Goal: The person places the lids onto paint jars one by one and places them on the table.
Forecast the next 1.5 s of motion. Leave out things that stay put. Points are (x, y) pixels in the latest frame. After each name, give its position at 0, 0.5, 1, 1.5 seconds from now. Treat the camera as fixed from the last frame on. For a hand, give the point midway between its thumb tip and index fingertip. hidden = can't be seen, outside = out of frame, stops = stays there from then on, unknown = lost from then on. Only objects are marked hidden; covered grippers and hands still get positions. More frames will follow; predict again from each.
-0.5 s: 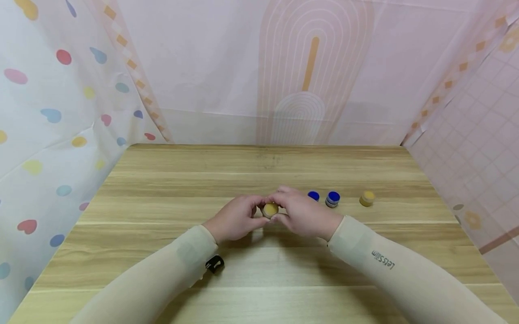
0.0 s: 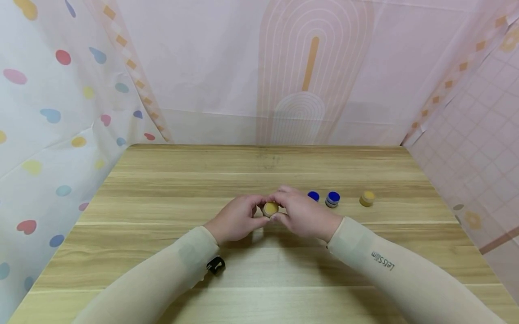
small paint jar with yellow lid: (270, 210) (272, 209) (289, 195) (317, 183)
left hand: (260, 212) (261, 211) (253, 203) (240, 198)
right hand: (256, 211) (258, 209) (277, 196) (302, 182)

